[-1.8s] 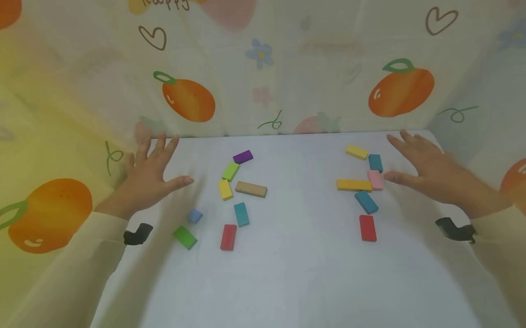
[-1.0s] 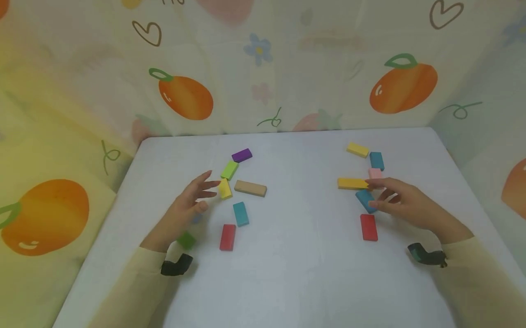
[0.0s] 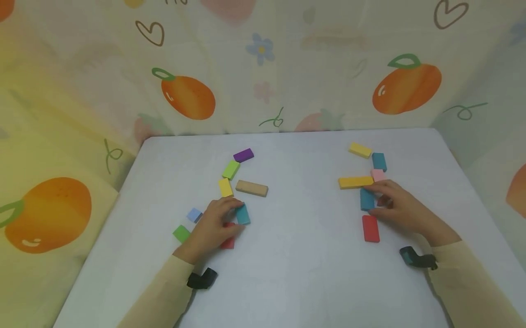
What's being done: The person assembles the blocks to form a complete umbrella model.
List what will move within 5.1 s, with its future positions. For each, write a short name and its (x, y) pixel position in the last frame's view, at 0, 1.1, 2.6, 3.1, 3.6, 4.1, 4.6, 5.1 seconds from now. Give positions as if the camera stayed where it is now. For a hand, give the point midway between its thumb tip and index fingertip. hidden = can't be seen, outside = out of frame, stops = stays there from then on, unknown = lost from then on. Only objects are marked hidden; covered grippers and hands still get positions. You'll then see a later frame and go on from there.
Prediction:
teal block: (242, 214) (293, 225) (304, 235) stops
teal block: (367, 200) (345, 187) (304, 200) (302, 207) (301, 209) stops
left hand: (239, 215) (289, 225) (302, 241) stops
right hand: (360, 201) (341, 189) (298, 195) (296, 203) (295, 206) (295, 207) (296, 205) (310, 194)

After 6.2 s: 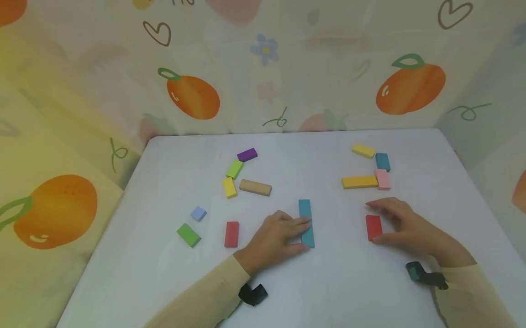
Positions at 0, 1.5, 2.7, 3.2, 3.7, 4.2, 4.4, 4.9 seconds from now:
red block: (374, 228) (326, 198) (305, 192) stops
right hand: (362, 221) (318, 197) (299, 189) stops

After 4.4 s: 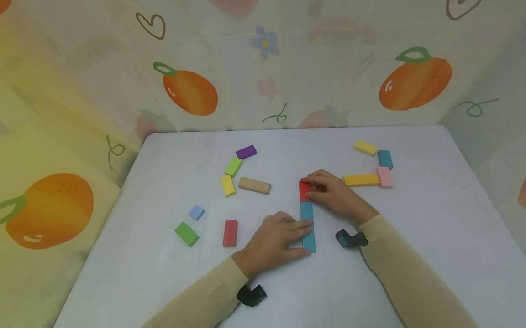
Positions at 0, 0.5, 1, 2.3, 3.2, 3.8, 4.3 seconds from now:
long yellow block: (361, 180) (361, 180) (361, 180) (339, 176) (319, 175) stops
left hand: (307, 240) (307, 240) (307, 238) (306, 218) (306, 218) (306, 218) (300, 206)
right hand: (299, 187) (299, 187) (301, 182) (333, 177) (312, 176) stops

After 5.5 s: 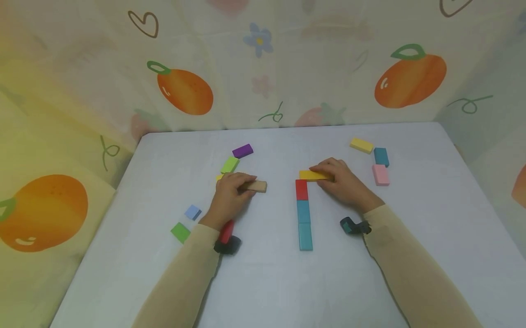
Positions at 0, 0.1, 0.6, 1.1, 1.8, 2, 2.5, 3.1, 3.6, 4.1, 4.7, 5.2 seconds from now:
long natural wood block: (252, 186) (252, 186) (253, 185) (258, 181) (276, 172) (280, 173) (286, 175) stops
left hand: (251, 184) (251, 185) (251, 184) (255, 179) (275, 171) (279, 172) (286, 174) (287, 175) (286, 175) (273, 165) (229, 148) (205, 154)

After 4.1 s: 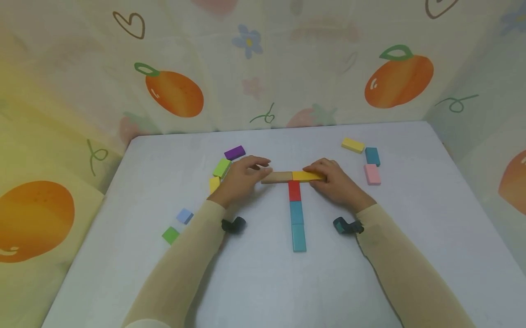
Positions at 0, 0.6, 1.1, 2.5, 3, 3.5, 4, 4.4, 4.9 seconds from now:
short yellow block: (215, 184) (215, 184) (215, 184) (216, 186) (216, 186) (219, 179) (227, 171) (240, 167) (251, 169)
left hand: (266, 167) (221, 150) (196, 156) (213, 186) (213, 187) (217, 180) (225, 172) (237, 169) (247, 169)

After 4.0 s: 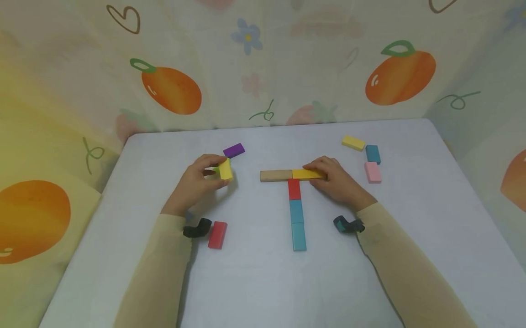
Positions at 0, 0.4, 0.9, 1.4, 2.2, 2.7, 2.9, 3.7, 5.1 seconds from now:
short yellow block: (225, 170) (239, 166) (250, 167) (252, 168) stops
left hand: (224, 170) (236, 167) (246, 167) (247, 168) (247, 168) (248, 169) (247, 168) (243, 158) (217, 156)

